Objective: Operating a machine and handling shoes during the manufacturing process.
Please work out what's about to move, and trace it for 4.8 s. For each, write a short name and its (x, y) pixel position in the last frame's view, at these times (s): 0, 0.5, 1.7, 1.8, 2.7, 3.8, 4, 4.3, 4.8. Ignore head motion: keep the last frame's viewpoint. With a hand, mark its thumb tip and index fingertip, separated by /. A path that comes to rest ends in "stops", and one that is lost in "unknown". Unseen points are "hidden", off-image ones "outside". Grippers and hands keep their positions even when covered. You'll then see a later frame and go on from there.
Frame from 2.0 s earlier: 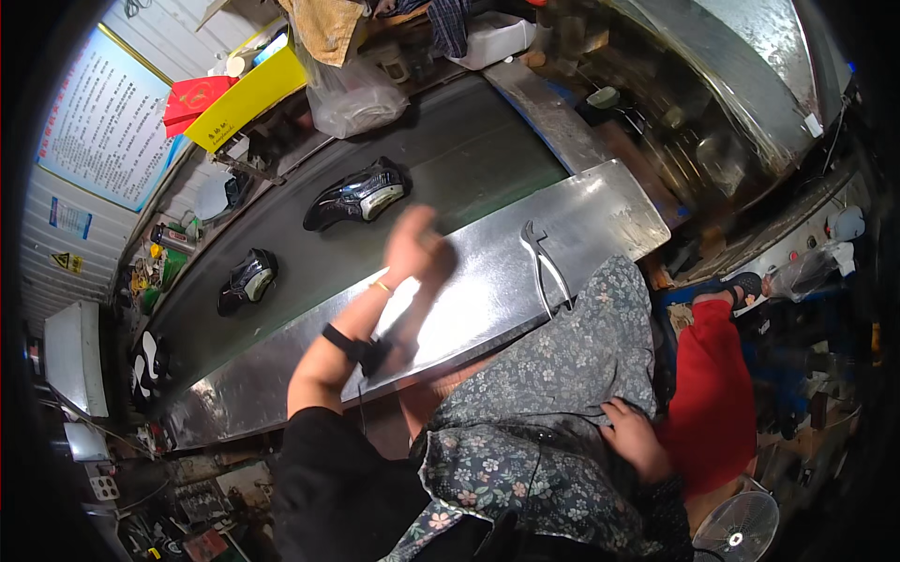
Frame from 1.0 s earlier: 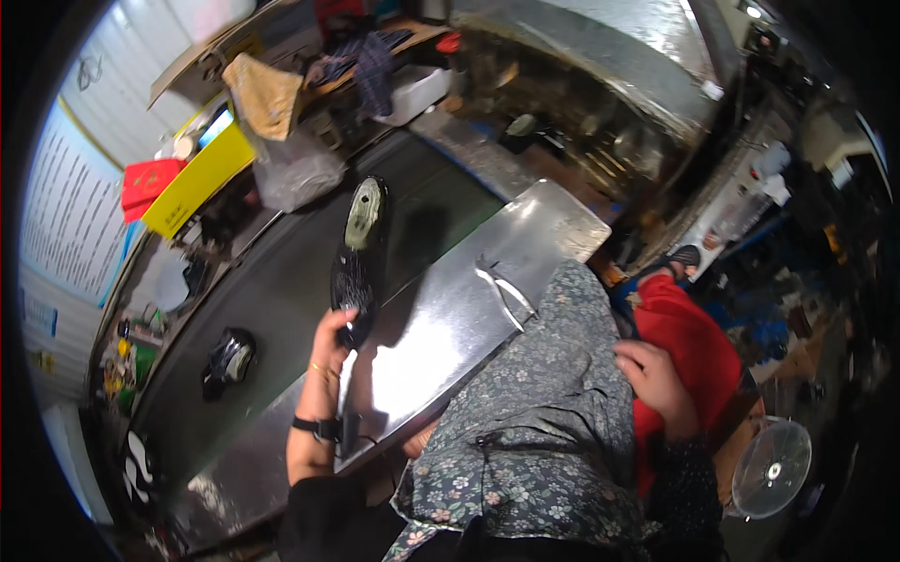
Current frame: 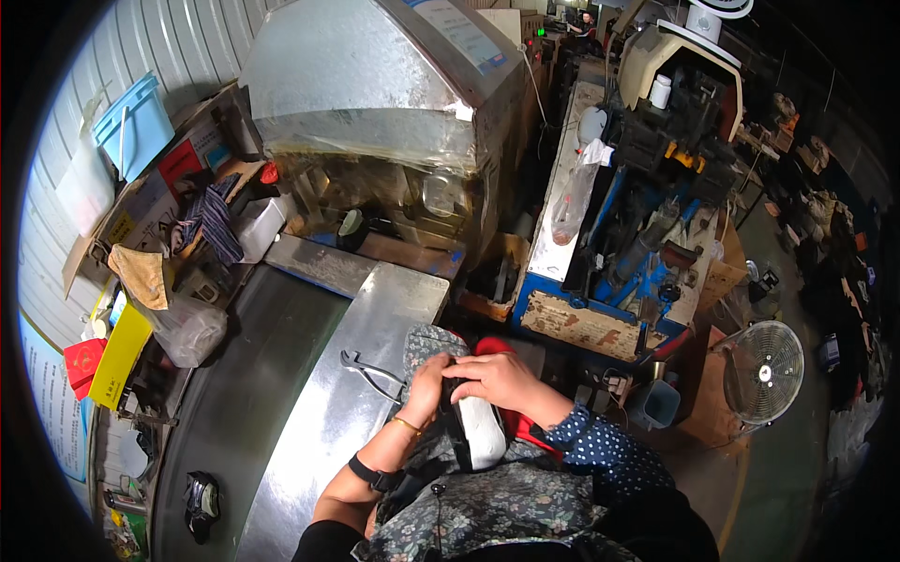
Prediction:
black shoe on a green last: (475, 414) (454, 407) (434, 398) (440, 397) (479, 443) (481, 439) (493, 441) (497, 439) (499, 427)
metal lasting pliers: (373, 372) (373, 372) (373, 372) (373, 372) (373, 372) (504, 384) (544, 429) (528, 423) (529, 433)
left hand: (441, 354)/(455, 355) (436, 369)/(431, 347) (418, 360)/(404, 373) (426, 389)/(407, 368) (495, 446)/(499, 421) (491, 435)/(496, 413) (499, 440)/(507, 418) (501, 444)/(503, 416) (499, 445)/(499, 411)
right hand: (454, 396)/(448, 364) (484, 377)/(480, 404) (436, 406)/(456, 381) (442, 405)/(457, 375) (513, 429)/(511, 417) (521, 413)/(534, 424) (555, 451)/(564, 459) (539, 443)/(548, 447) (535, 447)/(547, 438)

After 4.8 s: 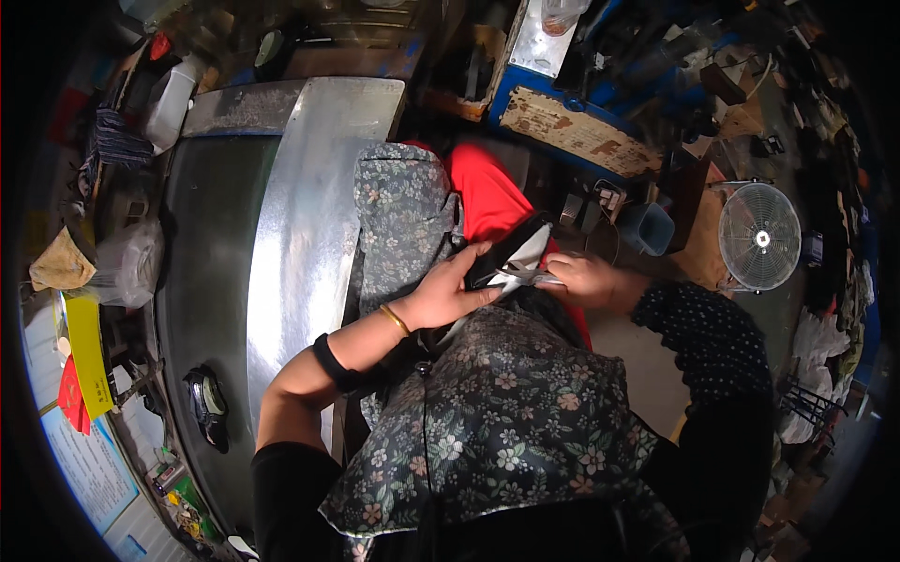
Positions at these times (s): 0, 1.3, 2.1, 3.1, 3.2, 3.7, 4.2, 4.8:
black shoe on a green last: (495, 274) (465, 290) (408, 265) (434, 230) (545, 170) hidden hidden (751, 8)
metal lasting pliers: (532, 277) (332, 188) (323, 213) stops
left hand: (496, 295)/(491, 247) (434, 341)/(438, 291) (351, 161)/(394, 160) (320, 213)/(320, 180) (396, 258)/(400, 239) (432, 280)/(434, 268) (432, 275)/(434, 265) (373, 273)/(372, 263)
right hand: (539, 292)/(552, 278) (359, 200)/(358, 191) (427, 145)/(411, 170) (477, 240)/(448, 194) (581, 211)/(560, 142) (738, 56)/(750, 32) (702, 61)/(726, 37) (705, 29)/(720, 7)

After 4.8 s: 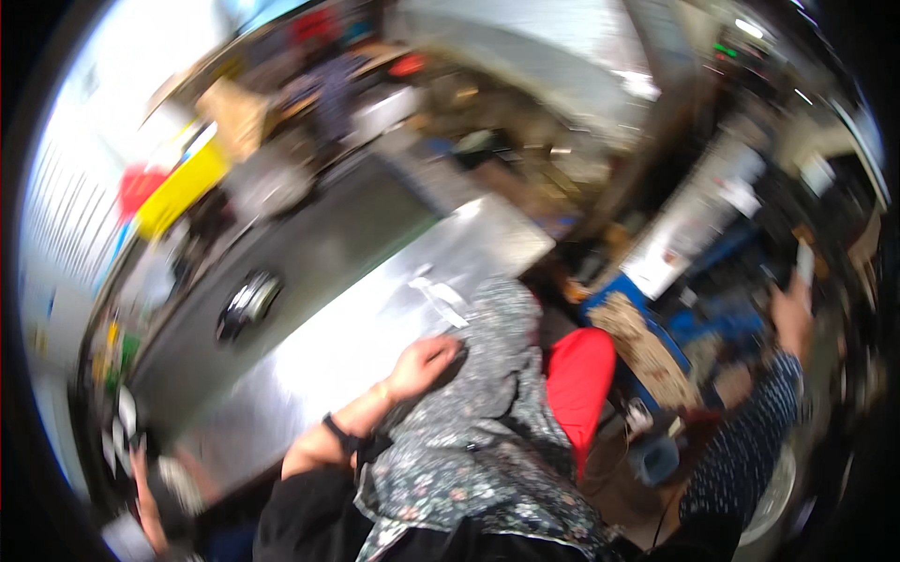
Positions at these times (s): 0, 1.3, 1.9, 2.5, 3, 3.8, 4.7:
black shoe on a green last: (796, 270) (784, 313) stops
black shoe on a green last: (247, 306) (297, 282) (517, 377) (552, 412) (532, 360) (526, 358) (504, 344)
left hand: (450, 357)/(453, 350) (292, 311)/(296, 303) (511, 364)/(522, 350) (567, 415)/(563, 392) (539, 352)/(544, 310) (515, 341)/(515, 315) (485, 353)/(471, 324)
right hand: (779, 286)/(799, 266) (588, 331)/(584, 324) (525, 405)/(546, 365) (549, 451)/(567, 413) (523, 366)/(538, 340) (525, 353)/(533, 361) (496, 371)/(522, 346)

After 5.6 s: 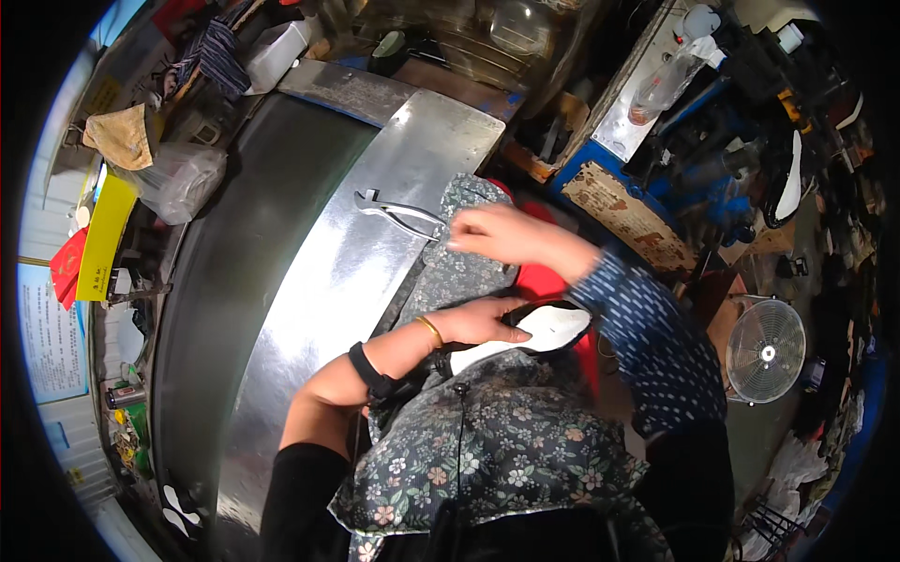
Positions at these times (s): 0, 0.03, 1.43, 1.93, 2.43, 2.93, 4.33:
black shoe on a green last: (517, 334) (519, 335) (515, 328) (511, 334) (506, 328) (525, 294) (333, 233)
metal lasting pliers: (398, 212) (398, 212) (565, 318) (575, 314) (429, 187) (401, 214) (401, 214)
left hand: (531, 340)/(532, 309) (533, 341)/(533, 309) (540, 295)/(548, 298) (542, 321)/(532, 293) (466, 361)/(480, 314) (461, 309)/(463, 262) (376, 286)/(301, 250)
right hand: (462, 259)/(463, 247) (435, 245)/(436, 230) (569, 334)/(582, 325) (572, 347)/(581, 345) (434, 216)/(443, 204) (552, 252)/(549, 267) (730, 136)/(731, 124)

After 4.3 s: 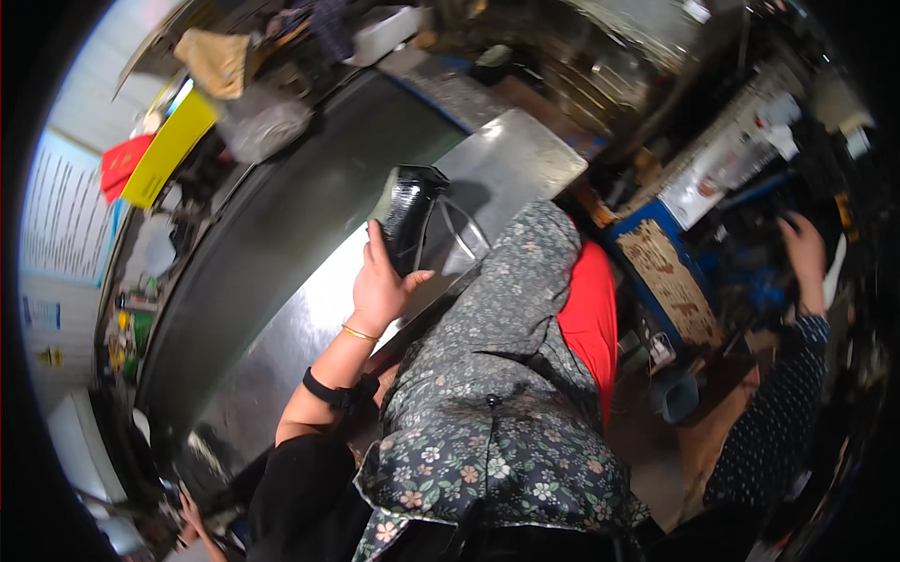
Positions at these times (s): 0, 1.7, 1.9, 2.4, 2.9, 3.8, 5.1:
black shoe on a green last: (830, 270) (567, 289) (552, 134) (535, 77) stops
black shoe on a green last: (405, 218) (443, 211) (442, 216) (439, 232) (765, 238) (823, 253) (838, 264)
left hand: (430, 278)/(370, 224) (463, 247)/(460, 230) (453, 238)/(431, 210) (427, 213)/(440, 211) (502, 331)/(512, 308) (508, 328)/(516, 312) (555, 261)/(560, 253)
right hand: (785, 223)/(788, 212) (636, 305)/(615, 285) (569, 148)/(579, 135) (474, 287)/(482, 247) (766, 308)/(792, 267) (804, 272)/(828, 258) (705, 191)/(709, 188)

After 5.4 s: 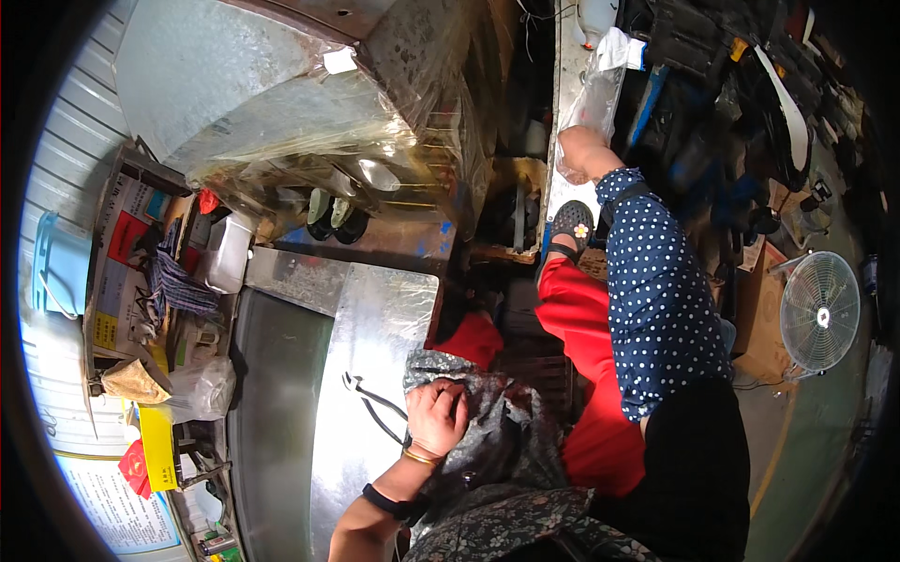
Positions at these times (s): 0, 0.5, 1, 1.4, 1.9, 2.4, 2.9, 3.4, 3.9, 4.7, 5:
black shoe on a green last: (778, 119) (778, 119) (778, 119) (778, 119) (778, 119) (778, 119) (778, 119) (778, 119) (779, 147) (514, 472) (494, 396)
handful of peanuts: hidden hidden hidden hidden (609, 135) (593, 401) hidden hidden hidden hidden hidden
left hand: (463, 398)/(462, 389) (464, 398)/(463, 390) (463, 401)/(461, 393) (468, 397)/(466, 389) (468, 395)/(465, 388) (472, 396)/(470, 385) (471, 402)/(467, 391) (470, 400)/(467, 389) (470, 396)/(469, 386) (492, 493)/(493, 451) (394, 419)/(373, 398)
right hand: (572, 157)/(572, 148) (583, 164)/(588, 159) (582, 173)/(587, 167) (598, 142)/(597, 142) (624, 114)/(611, 120) (680, 345)/(579, 339) unknown

